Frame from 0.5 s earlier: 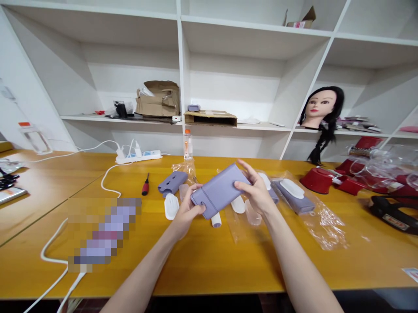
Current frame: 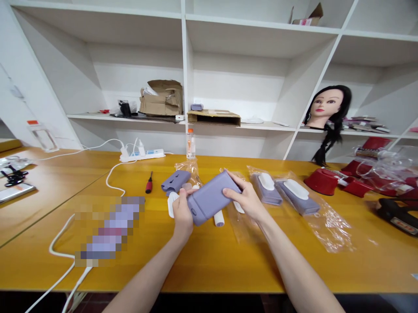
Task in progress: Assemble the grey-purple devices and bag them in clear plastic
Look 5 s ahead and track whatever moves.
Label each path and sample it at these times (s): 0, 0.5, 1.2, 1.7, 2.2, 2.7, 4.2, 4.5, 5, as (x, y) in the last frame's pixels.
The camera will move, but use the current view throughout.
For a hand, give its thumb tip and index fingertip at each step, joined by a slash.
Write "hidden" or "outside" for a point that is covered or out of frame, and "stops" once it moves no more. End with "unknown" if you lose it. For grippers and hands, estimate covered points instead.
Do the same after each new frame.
large grey-purple device body: (214, 197) (213, 198) (230, 202) (232, 201) (233, 203) (221, 205) (186, 194) (202, 209) (200, 226)
white insert with purple end: (219, 218) (219, 218) hidden hidden hidden hidden (221, 194) (232, 181) (226, 195)
left hand: (184, 187)/(196, 191) (185, 187)/(194, 193) (222, 225)/(222, 207) (227, 235)/(219, 190) (228, 239)/(219, 191) (221, 220)/(217, 191) (175, 184)/(200, 187) (192, 193)/(213, 196) (194, 232)/(214, 211)
right hand: (224, 188)/(223, 170) (223, 190)/(223, 169) (237, 187)/(233, 169) (242, 184)/(236, 168) (242, 188)/(236, 168) (228, 191)/(230, 164) (220, 190)/(219, 184) (232, 181)/(230, 170) (230, 195)/(221, 180)

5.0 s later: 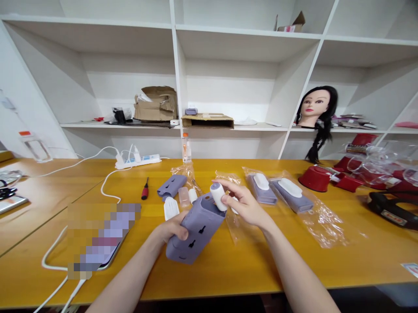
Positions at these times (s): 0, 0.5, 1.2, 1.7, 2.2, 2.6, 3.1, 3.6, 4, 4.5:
large grey-purple device body: (195, 230) (204, 232) (195, 214) (197, 229) (195, 233) (197, 230) (199, 230) (197, 231) (172, 198) (150, 191)
white insert with purple end: (219, 197) (237, 197) (222, 246) (222, 191) (214, 205) (210, 205) (214, 205) (210, 206) (164, 168) (129, 168)
left hand: (188, 235)/(209, 214) (189, 264)/(213, 216) (195, 229)/(195, 191) (193, 228)/(205, 211) (193, 231)/(206, 214) (195, 230)/(209, 210) (197, 230)/(210, 212) (200, 230)/(206, 205) (165, 190)/(180, 184) (134, 184)/(151, 172)
right hand: (222, 196)/(214, 183) (245, 191)/(226, 182) (205, 276)/(192, 226) (221, 188)/(216, 182) (209, 205)/(205, 203) (214, 210)/(207, 208) (215, 210)/(213, 214) (207, 201)/(196, 195) (208, 186)/(206, 184) (195, 211)/(207, 186)

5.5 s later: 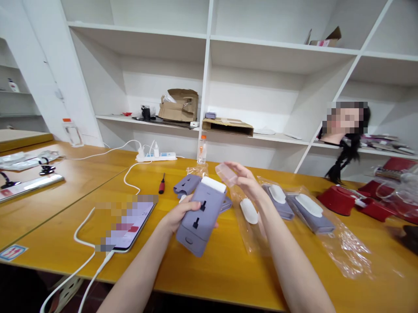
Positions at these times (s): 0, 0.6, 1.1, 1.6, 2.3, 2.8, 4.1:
large grey-purple device body: (201, 217) (207, 222) (176, 187) (185, 188) (204, 208) stops
translucent oval cap: (226, 174) (222, 188) (166, 159) (173, 164) (205, 178) stops
white oval brush: (183, 200) (183, 200) (183, 200) (197, 201) (215, 202) stops
left hand: (201, 204)/(209, 197) (210, 209)/(215, 201) (167, 177)/(181, 170) (169, 178)/(182, 172) (200, 192)/(211, 192) (201, 194)/(209, 193) (202, 195)/(207, 192)
right hand: (233, 182)/(223, 164) (224, 197)/(214, 182) (199, 188)/(198, 187) (200, 205)/(198, 197) (213, 202)/(216, 186) (215, 202)/(217, 187) (217, 199)/(216, 191)

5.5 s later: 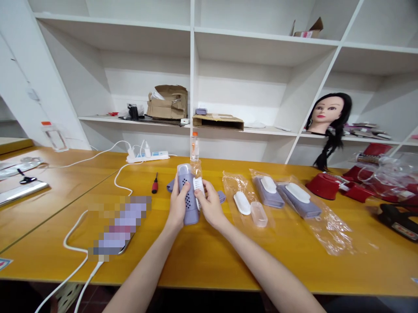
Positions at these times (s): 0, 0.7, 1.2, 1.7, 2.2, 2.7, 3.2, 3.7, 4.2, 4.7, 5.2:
large grey-purple device body: (188, 197) (191, 198) (183, 194) (164, 188) (191, 197) (203, 205) (204, 209) (206, 214) (197, 204) stops
translucent oval cap: (185, 169) (187, 171) (182, 168) (150, 162) (185, 170) (199, 175) (201, 178) (204, 181) (192, 176) stops
white oval brush: (199, 190) (201, 193) (202, 181) (196, 188) (190, 196) (183, 204) stops
white oval brush: (242, 203) (242, 203) (242, 203) (242, 203) (238, 204) (224, 193) (213, 203) (215, 206) (208, 198) (206, 196) (205, 194)
left hand: (189, 183)/(182, 172) (188, 184)/(188, 175) (177, 177)/(188, 179) (146, 178)/(165, 169) (179, 182)/(197, 179) (194, 189)/(204, 188) (198, 196)/(203, 189) (201, 199)/(209, 197) (193, 191)/(191, 180) (190, 188)/(195, 182) (194, 192)/(191, 179)
right hand: (196, 191)/(196, 182) (200, 186)/(197, 184) (202, 174)/(201, 172) (181, 204)/(181, 201) (239, 195)/(241, 193) (227, 184)/(224, 179) (214, 197)/(211, 191) (216, 198)/(212, 198) (209, 193)/(208, 194) (208, 192)/(207, 192) (207, 192)/(203, 187)

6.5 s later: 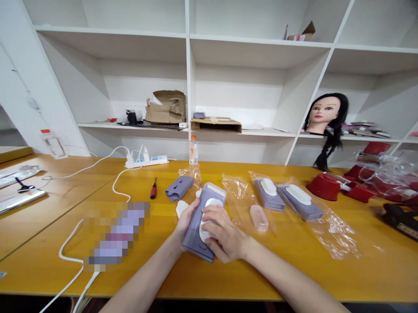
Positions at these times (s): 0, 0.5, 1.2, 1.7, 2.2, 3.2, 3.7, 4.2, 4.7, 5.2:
large grey-purple device body: (203, 223) (198, 212) (202, 216) (190, 205) (199, 210) (145, 199) (212, 232) (234, 258) (228, 247) (226, 240)
translucent oval cap: (215, 190) (195, 181) (199, 183) (182, 176) (199, 179) (138, 163) (227, 191) (259, 226) (248, 212) (244, 205)
white oval brush: (210, 219) (207, 204) (210, 207) (193, 194) (201, 202) (128, 197) (215, 221) (246, 255) (240, 241) (232, 228)
translucent oval cap: (259, 218) (259, 218) (259, 218) (257, 219) (256, 219) (205, 223) (205, 221) stops
clear plastic bag: (242, 205) (242, 205) (242, 205) (242, 205) (242, 205) (242, 205) (242, 205) (255, 196) (252, 193) (252, 191)
left hand: (202, 199)/(216, 199) (192, 197)/(195, 189) (197, 199)/(201, 193) (176, 190)/(192, 185) (193, 196)/(205, 189) (136, 188)/(142, 173) (210, 206)/(229, 210) (241, 234)/(244, 237) (234, 222)/(237, 227) (227, 212)/(237, 220)
right hand: (210, 241)/(200, 231) (207, 205)/(209, 192) (211, 199)/(210, 198) (240, 180)/(237, 181) (252, 215)/(255, 209) (201, 228)/(204, 217) (266, 229)/(257, 223) (264, 209)/(262, 212) (263, 212)/(259, 215) (259, 213)/(257, 216)

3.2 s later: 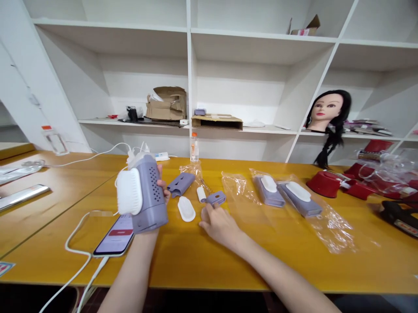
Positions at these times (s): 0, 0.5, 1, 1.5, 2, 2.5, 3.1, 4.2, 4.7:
large grey-purple device body: (146, 194) (211, 225) (232, 251) (227, 240) (225, 234) (228, 246) (227, 242) (235, 231) (237, 223)
translucent oval cap: (138, 159) (226, 187) (257, 220) (247, 207) (243, 200) (243, 209) (242, 204) (242, 192) (246, 190)
white oval brush: (129, 191) (214, 216) (244, 248) (238, 235) (231, 222) (241, 239) (240, 235) (233, 217) (238, 215)
clear plastic bag: (242, 204) (242, 204) (256, 191) (253, 188) (253, 187) (261, 192) (249, 174) (253, 173) (265, 175)
left hand: (137, 183)/(143, 169) (209, 201)/(228, 205) (240, 228)/(243, 231) (233, 217)/(236, 222) (226, 207)/(236, 215) (237, 223)/(237, 218) (236, 222)/(233, 210) (225, 204)/(232, 208) (231, 213)/(232, 205)
right hand: (201, 222)/(204, 212) (265, 224)/(256, 218) (263, 205)/(260, 208) (261, 207)/(257, 210) (258, 208)/(256, 211) (254, 206)/(253, 212) (257, 218)/(250, 214) (251, 197)/(248, 190) (257, 201)/(249, 196)

